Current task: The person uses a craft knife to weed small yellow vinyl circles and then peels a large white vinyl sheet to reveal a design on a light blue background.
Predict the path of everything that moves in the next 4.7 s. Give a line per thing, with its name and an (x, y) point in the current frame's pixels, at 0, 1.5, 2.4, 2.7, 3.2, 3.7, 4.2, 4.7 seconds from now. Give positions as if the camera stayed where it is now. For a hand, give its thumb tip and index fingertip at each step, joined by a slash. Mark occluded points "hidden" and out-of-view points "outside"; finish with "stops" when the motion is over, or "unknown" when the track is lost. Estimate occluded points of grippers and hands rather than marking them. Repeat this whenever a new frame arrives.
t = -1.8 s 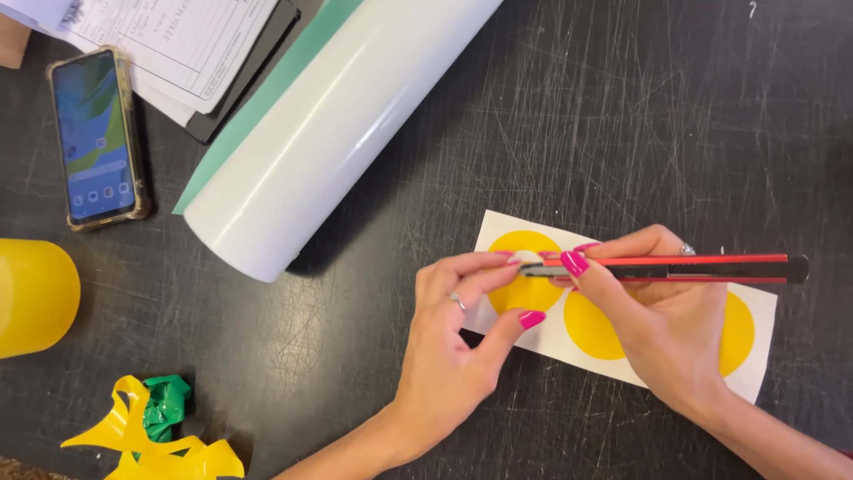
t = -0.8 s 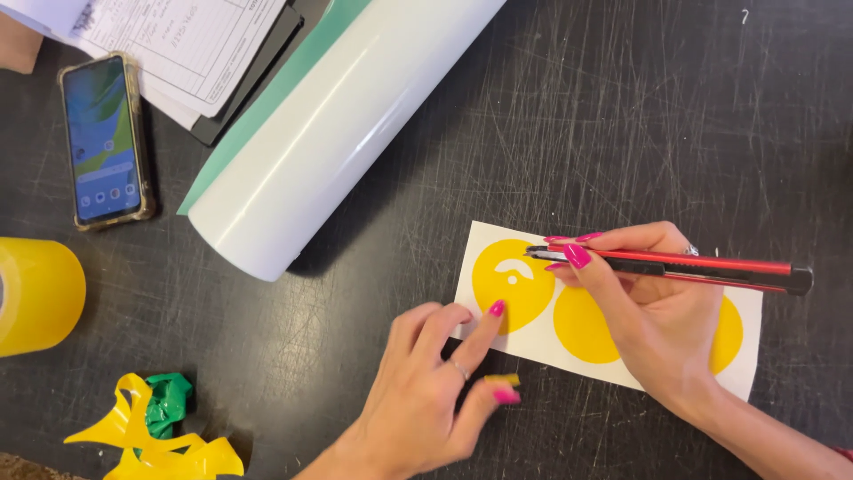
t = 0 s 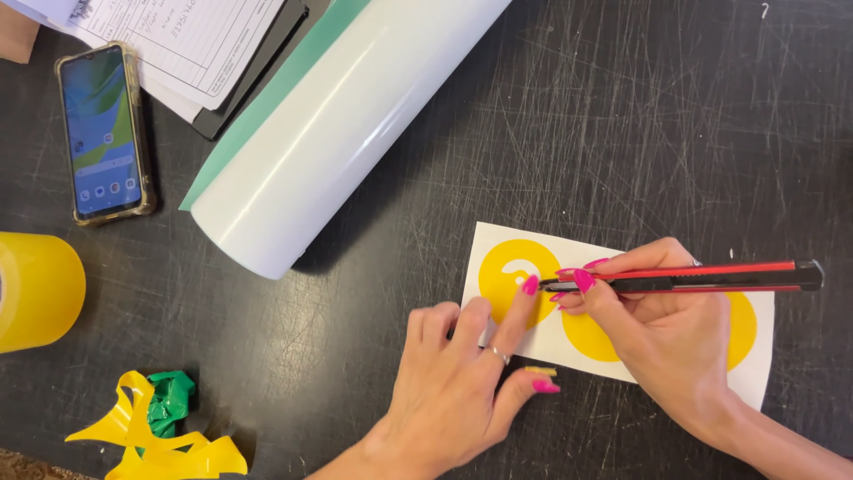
small wad of yellow vinyl bits: (540, 371) hidden hidden hidden (551, 396) (559, 404) stops
left hand: (553, 379)/(531, 287) (550, 379)/(526, 293) (532, 353)/(533, 290) (508, 323)/(511, 331) (563, 399)/(531, 315) (566, 411)/(530, 317) stops

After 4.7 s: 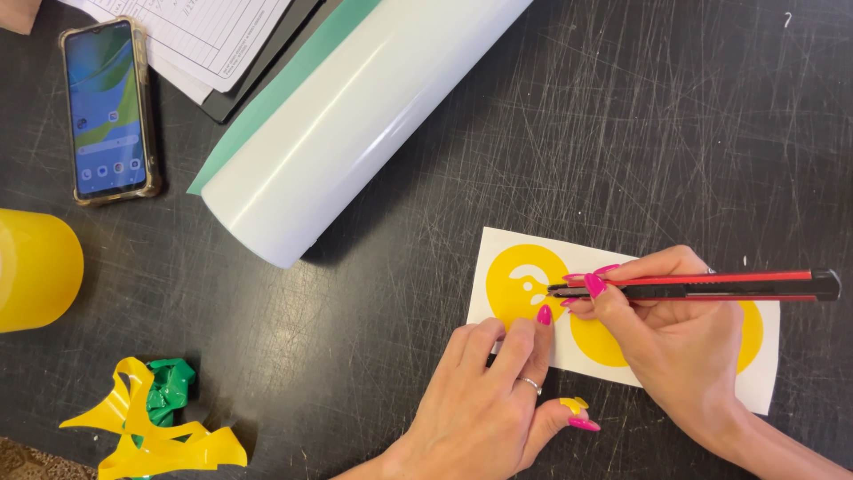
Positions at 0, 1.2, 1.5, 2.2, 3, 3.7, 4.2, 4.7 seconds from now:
red and black craft knife: (693, 288) (691, 291) (698, 289) (686, 288) (692, 290) (663, 274) stops
small wad of yellow vinyl bits: (573, 404) (574, 406) (553, 382) (554, 369) (539, 386) (526, 401) (511, 377) hidden
left hand: (578, 413)/(544, 317) (580, 414)/(546, 318) (571, 389)/(545, 334) (551, 371)/(538, 302) (516, 380)/(505, 391) (534, 393)/(517, 403) (511, 376)/(521, 334) (530, 356)/(522, 297)
right hand: (595, 284)/(610, 286) (597, 286)/(608, 288) (602, 285)/(616, 291) (596, 284)/(606, 286) (600, 277)/(610, 276) (575, 273)/(585, 278) (576, 270)/(589, 275) (566, 270)/(584, 270)

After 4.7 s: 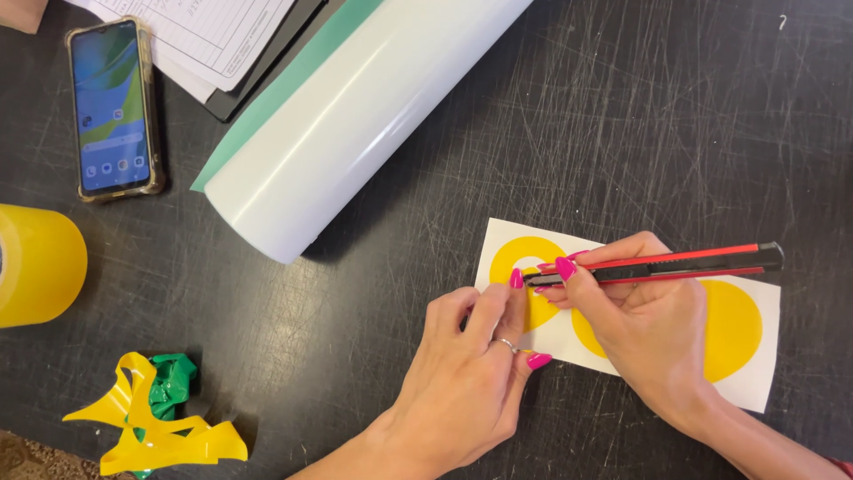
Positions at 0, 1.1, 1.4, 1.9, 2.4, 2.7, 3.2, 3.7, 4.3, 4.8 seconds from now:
red and black craft knife: (653, 268) (694, 232) (704, 220) (817, 307) (818, 314) (790, 266) (780, 253) (740, 275) (777, 282) (817, 289)
white backing sheet with yellow vinyl shapes: (625, 313) (625, 313) (625, 313) (634, 315) (598, 288) (590, 283) stops
small wad of yellow vinyl bits: hidden hidden (608, 418) (601, 427) (585, 393) (595, 380) (585, 388) (553, 403) (561, 408) (569, 413)
left hand: (527, 353)/(519, 295) (587, 399)/(584, 394) (623, 426)/(621, 341) (612, 436)/(617, 347) (598, 400)/(589, 318) (609, 384)/(603, 313) (593, 387)/(604, 321) (562, 412)/(568, 353) (571, 424)/(578, 364) (575, 402)/(595, 360)
right hand: (562, 269)/(580, 268) (639, 228)/(647, 236) (656, 207)/(668, 224) (710, 291)/(706, 267) (705, 289)/(709, 273) (686, 243)/(679, 233) (685, 241)/(682, 230) (653, 265)/(655, 247) (678, 261)/(685, 246) (719, 280)/(714, 262)

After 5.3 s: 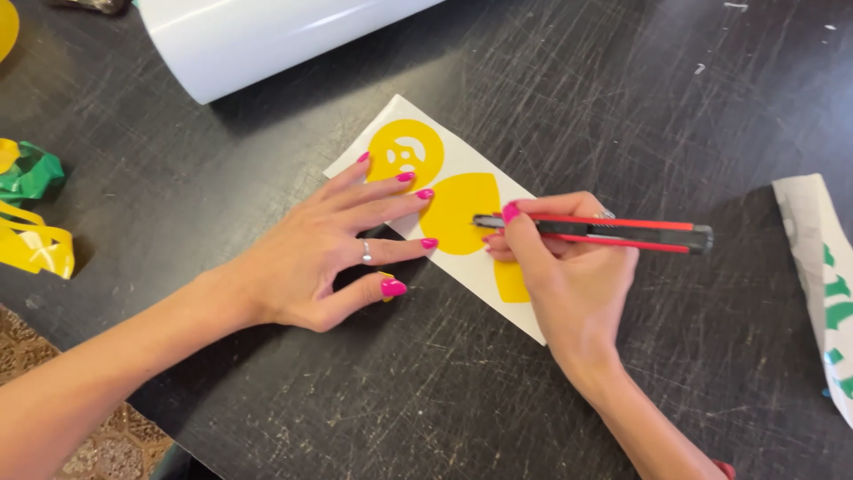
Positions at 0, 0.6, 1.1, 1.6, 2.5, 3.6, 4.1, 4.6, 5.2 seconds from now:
red and black craft knife: (593, 231) (589, 234) (586, 239) (580, 229) (594, 242) (597, 212) (588, 223) (582, 231) (579, 230)
small wad of yellow vinyl bits: (388, 296) (389, 271) (438, 274) (444, 275) (454, 277) (419, 227) (419, 247) (434, 262) (448, 276)
left hand: (398, 285)/(435, 252) (396, 282)/(423, 229) (446, 283)/(458, 211) (433, 250)/(454, 202) (463, 286)/(466, 200) (427, 224)/(425, 228) (423, 247)/(443, 202) (443, 263)/(449, 199) (458, 281)/(456, 196)
right hand: (515, 210)/(520, 215) (509, 212)/(515, 221) (505, 206)/(511, 221) (511, 202)/(510, 211) (512, 214)/(519, 221) (515, 183)/(514, 185) (511, 201)/(514, 208) (502, 206)/(505, 214) (505, 199)/(507, 213)

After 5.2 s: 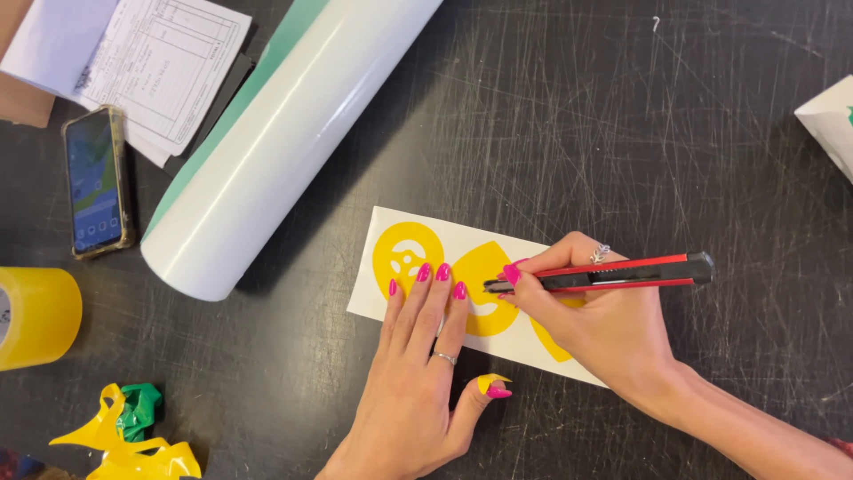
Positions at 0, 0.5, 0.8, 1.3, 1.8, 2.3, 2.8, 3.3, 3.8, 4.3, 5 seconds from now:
red and black craft knife: (598, 277) (599, 279) (597, 281) (607, 276) (618, 263) (622, 267) (610, 266) (613, 262) (608, 267) (612, 265) (599, 276)
small wad of yellow vinyl bits: (490, 381) (491, 383) (495, 379) (465, 357) (455, 326) (481, 366) (484, 367) (480, 367) (495, 365) (489, 366) (467, 328)
left hand: (502, 382)/(465, 294) (503, 382)/(461, 291) (503, 381)/(466, 291) (470, 358)/(469, 298) (451, 329)/(454, 333) (483, 363)/(481, 297) (490, 365)/(481, 293) (486, 367)/(478, 295) (498, 363)/(473, 287) (501, 365)/(480, 285) (462, 325)/(460, 329)
right hand: (512, 274)/(521, 285) (513, 276)/(519, 286) (510, 276)/(519, 286) (527, 270)/(536, 284) (530, 255)/(534, 250) (526, 262)/(530, 256) (521, 270)/(527, 271) (525, 264)/(531, 268) (517, 273)/(527, 271) (530, 265)/(533, 268) (519, 293)/(519, 293)

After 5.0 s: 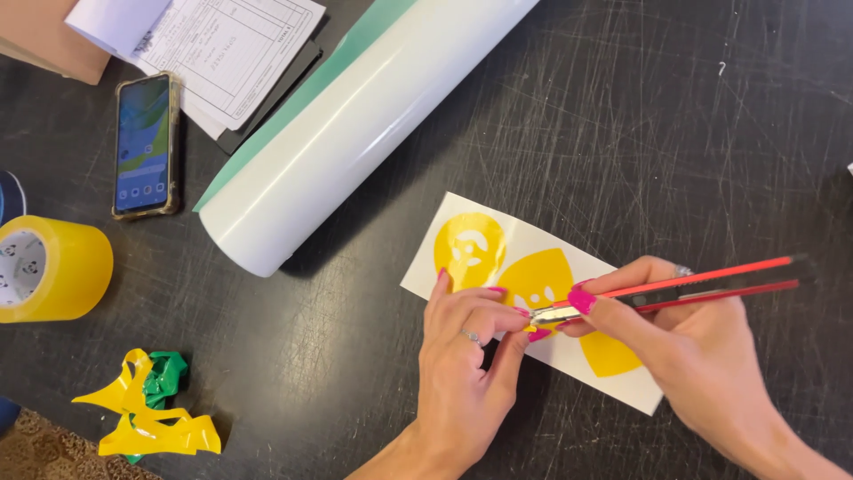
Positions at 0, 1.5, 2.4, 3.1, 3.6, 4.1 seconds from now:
red and black craft knife: (669, 293) (672, 276) (672, 275) (676, 278) (680, 277) (668, 279)
small wad of yellow vinyl bits: (530, 329) (527, 347) (531, 348) (528, 349) (540, 349) (543, 352)
left hand: (524, 325)/(524, 329) (530, 344)/(507, 280) (535, 346)/(506, 285) (535, 345)/(502, 285) (544, 345)/(529, 271) (554, 354)/(538, 287)
right hand: (583, 301)/(582, 301) (585, 268)/(591, 272) (582, 265)/(590, 270) (583, 264)/(591, 273) (587, 263)/(591, 271) (578, 271)/(584, 275)

